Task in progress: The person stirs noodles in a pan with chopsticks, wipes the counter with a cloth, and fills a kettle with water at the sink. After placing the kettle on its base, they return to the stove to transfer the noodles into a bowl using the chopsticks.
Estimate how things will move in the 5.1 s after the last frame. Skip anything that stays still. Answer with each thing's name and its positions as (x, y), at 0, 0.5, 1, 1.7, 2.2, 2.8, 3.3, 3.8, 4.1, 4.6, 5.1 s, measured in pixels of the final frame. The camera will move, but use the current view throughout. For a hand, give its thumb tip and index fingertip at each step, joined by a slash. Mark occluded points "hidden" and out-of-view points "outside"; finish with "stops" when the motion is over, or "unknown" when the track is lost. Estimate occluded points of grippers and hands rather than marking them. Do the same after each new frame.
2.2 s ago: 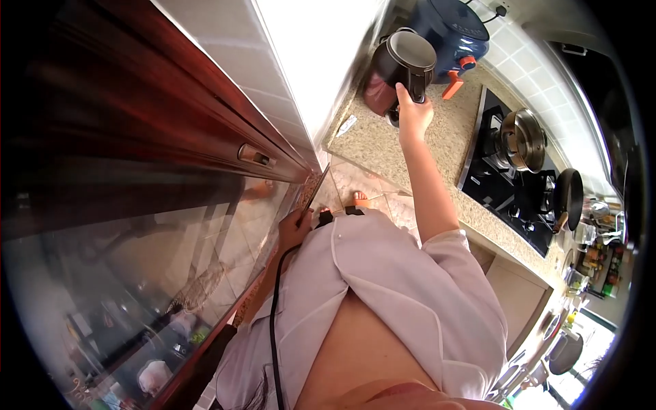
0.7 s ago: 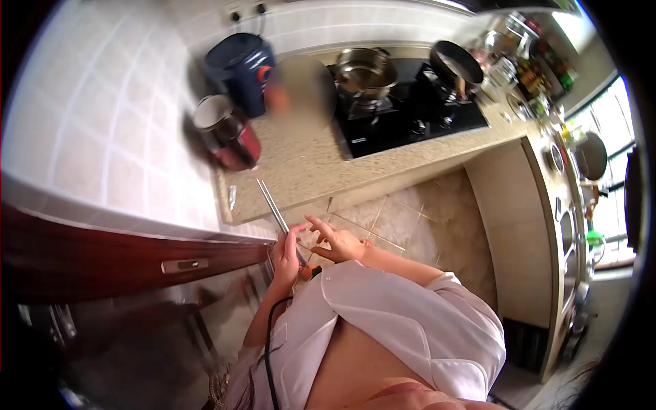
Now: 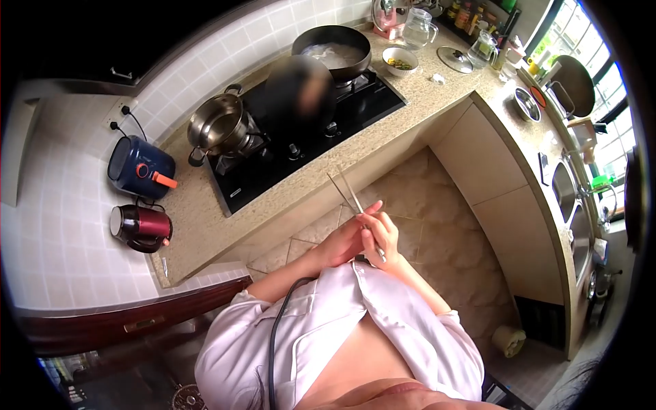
pair of metal chopsticks: (355, 210) (439, 128) (427, 71) (431, 47) (431, 82) (425, 85) (431, 79) (428, 40) (410, 22) (345, 41) (358, 31)
white bowl with seasonings: (400, 61) (400, 61) (400, 61) (400, 61) (400, 54) (395, 50) (391, 43) stops
black stove knob: (331, 129) (331, 129) (331, 129) (331, 122) (334, 115) (334, 115) (334, 115) hidden hidden hidden hidden
left hand: (360, 214)/(381, 206) (350, 135)/(356, 144) (326, 120)/(332, 131) (332, 126)/(326, 133) (299, 128)/(307, 134) (294, 87)/(317, 98) (312, 80)/(325, 88) (338, 82)/(332, 85) (343, 84)/(337, 86) (350, 84)/(344, 86) (355, 83)/(349, 85)
right hand: (362, 230)/(361, 216) (456, 125)/(446, 129) (439, 65)/(434, 72) (437, 37)/(437, 47) (415, 63)/(416, 68) (411, 67)/(409, 69) (414, 58)/(414, 64) (424, 28)/(421, 36) (413, 10)/(415, 21) (342, 39)/(344, 41) (353, 30)/(354, 29)

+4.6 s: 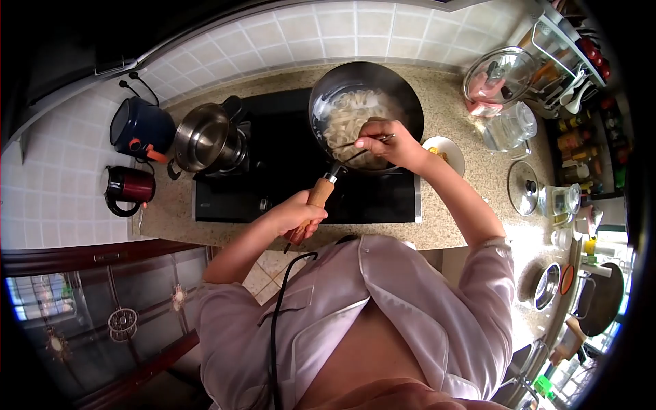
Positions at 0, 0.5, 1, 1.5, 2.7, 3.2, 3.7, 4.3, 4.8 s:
pair of metal chopsticks: (364, 147) (407, 124) (409, 134) (420, 115) (391, 117) (405, 108) (448, 115) (501, 106) (547, 115)
black pan with wooden handle: (366, 117) (369, 117) (370, 117) (378, 119) (384, 123) stops
bunch of flat noodles: (359, 121) (377, 128) (375, 128) (384, 129) (361, 130) (369, 116) (397, 112) (439, 96) (482, 93)
left hand: (327, 215)/(322, 208) (332, 218)/(331, 208) (336, 218)/(334, 208) (343, 219)/(342, 208) (348, 224)/(346, 213) (351, 224)/(347, 216) stops
right hand: (360, 144)/(364, 142) (400, 120)/(405, 117) (410, 113)/(412, 114) (430, 89)/(424, 107) (418, 104)/(403, 115) (447, 110)/(432, 115) (485, 116)/(472, 124) (533, 114)/(521, 120) (574, 130)/(565, 132)

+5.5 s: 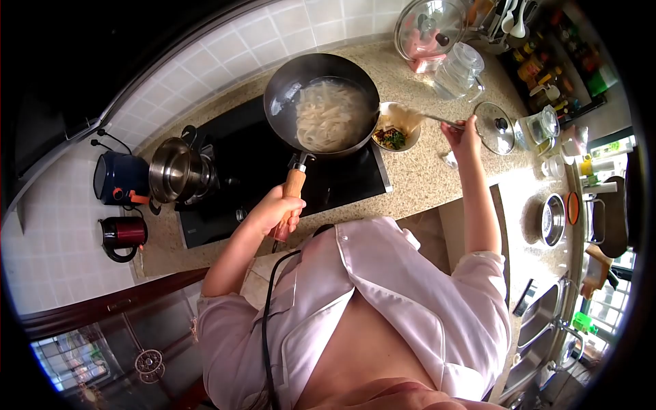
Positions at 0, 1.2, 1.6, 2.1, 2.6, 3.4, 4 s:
pair of metal chopsticks: (436, 118) (416, 117) (435, 114) (425, 134) (415, 102) (403, 101) (369, 91)
right hand: (472, 116)/(460, 123) (449, 137)/(435, 135) (473, 132)/(460, 134) (441, 132)/(434, 140) (454, 113)/(439, 117) (440, 104)/(428, 109) (359, 91)/(364, 91)

